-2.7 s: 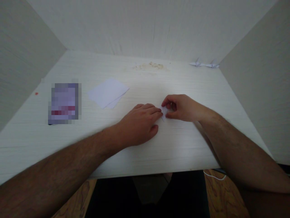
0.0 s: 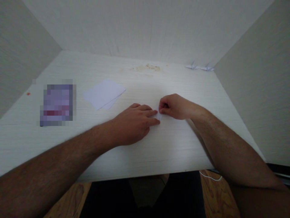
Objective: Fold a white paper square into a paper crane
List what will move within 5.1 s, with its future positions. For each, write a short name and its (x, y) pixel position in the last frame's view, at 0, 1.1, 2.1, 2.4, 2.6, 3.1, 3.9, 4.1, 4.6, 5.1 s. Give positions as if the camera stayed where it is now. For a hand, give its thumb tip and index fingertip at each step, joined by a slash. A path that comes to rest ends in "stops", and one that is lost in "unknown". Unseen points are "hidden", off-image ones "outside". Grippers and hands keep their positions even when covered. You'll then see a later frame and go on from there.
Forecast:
small folded white paper: (159, 114) (160, 113) (159, 114) (160, 112) (156, 104) (156, 103) (155, 102) (157, 104) (155, 102) (157, 104)
left hand: (148, 125)/(159, 124) (149, 125)/(162, 117) (146, 130)/(161, 123) (152, 124)/(160, 117) (150, 116)/(158, 110) (150, 107)/(156, 104) (148, 109)/(155, 108) (148, 113)/(159, 112) (143, 103)/(149, 98) (143, 102)/(149, 97)
right hand: (161, 111)/(161, 112) (160, 109)/(162, 108) (160, 110)/(163, 108) (160, 106)/(162, 105) (157, 100)/(161, 99) (158, 98)/(161, 99) (158, 99)/(160, 99) (158, 99)/(160, 98) (157, 101)/(158, 99) (156, 104)/(158, 99)

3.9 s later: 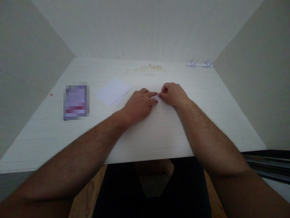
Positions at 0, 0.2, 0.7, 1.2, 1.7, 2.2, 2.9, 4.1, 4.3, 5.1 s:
small folded white paper: (158, 98) (160, 100) (158, 98) (159, 100) (155, 96) (152, 92) (151, 94) (151, 91) (151, 91) (151, 93)
left hand: (151, 104)/(158, 104) (152, 108)/(162, 107) (147, 99)/(152, 94) (147, 98)/(152, 93) (155, 96)/(152, 92) (151, 92)/(150, 90) (150, 95)/(150, 90) (148, 92)/(147, 87) stops
right hand: (160, 95)/(162, 95) (160, 95)/(162, 95) (159, 97)/(161, 95) (159, 100)/(161, 95) (151, 93)/(158, 91) (154, 91)/(157, 91) (151, 92)/(154, 91) (153, 90)/(151, 87) (153, 89)/(151, 86) (154, 91)/(152, 88)

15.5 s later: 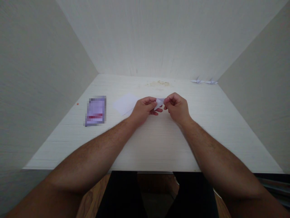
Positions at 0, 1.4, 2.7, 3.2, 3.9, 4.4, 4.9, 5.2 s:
left hand: (159, 103)/(157, 102) (162, 105)/(161, 104) (160, 101)/(161, 106) (162, 103)/(161, 103) (160, 104)/(161, 99) (157, 102)/(160, 98) stops
right hand: (164, 102)/(166, 102) (160, 107)/(159, 102) (159, 105)/(162, 102) (160, 105)/(162, 102) (163, 105)/(163, 100) (163, 106)/(161, 104) stops

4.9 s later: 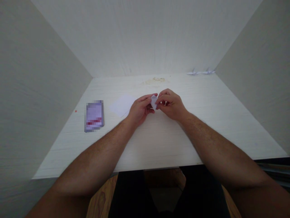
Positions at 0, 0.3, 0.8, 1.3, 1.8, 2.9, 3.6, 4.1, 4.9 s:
left hand: (153, 99)/(157, 96) (156, 102)/(157, 94) (156, 102)/(157, 94) (157, 104)/(158, 95) (158, 104)/(159, 94) (159, 105)/(161, 98) (159, 106)/(162, 100) (160, 106)/(162, 102) (158, 104)/(160, 99)
right hand: (158, 105)/(157, 105) (159, 104)/(158, 104) (159, 101)/(160, 100) (158, 104)/(160, 100) (155, 103)/(157, 101) (160, 101)/(161, 102) (160, 101)/(158, 103) (162, 100)/(160, 102) (160, 100)/(159, 101)

